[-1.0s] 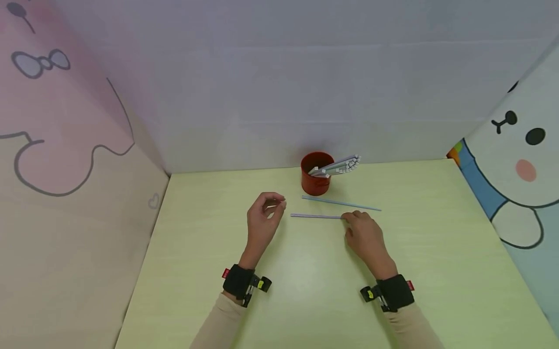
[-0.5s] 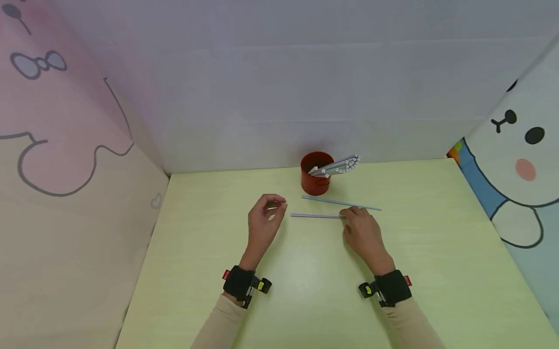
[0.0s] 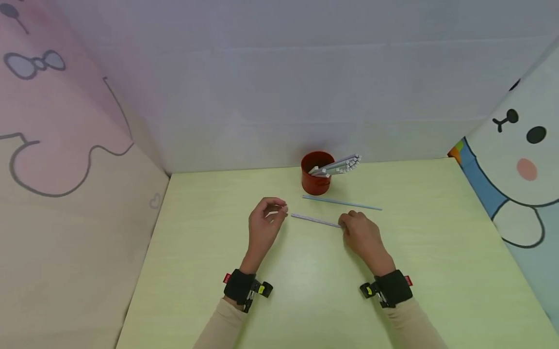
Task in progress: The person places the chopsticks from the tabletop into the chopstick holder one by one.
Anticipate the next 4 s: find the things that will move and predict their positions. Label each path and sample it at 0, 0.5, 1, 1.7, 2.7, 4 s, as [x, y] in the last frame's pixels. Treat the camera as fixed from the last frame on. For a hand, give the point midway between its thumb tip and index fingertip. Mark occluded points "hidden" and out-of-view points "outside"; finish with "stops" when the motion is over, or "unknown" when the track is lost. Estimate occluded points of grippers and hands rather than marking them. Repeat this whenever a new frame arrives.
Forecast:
pale purple chopstick: [330, 224] [330, 234] [327, 231] [313, 227] [312, 218] [294, 159]
left hand: [284, 206] [291, 215] [294, 219] [298, 215] [298, 200] [283, 155]
right hand: [343, 226] [345, 243] [343, 246] [328, 248] [331, 239] [352, 209]

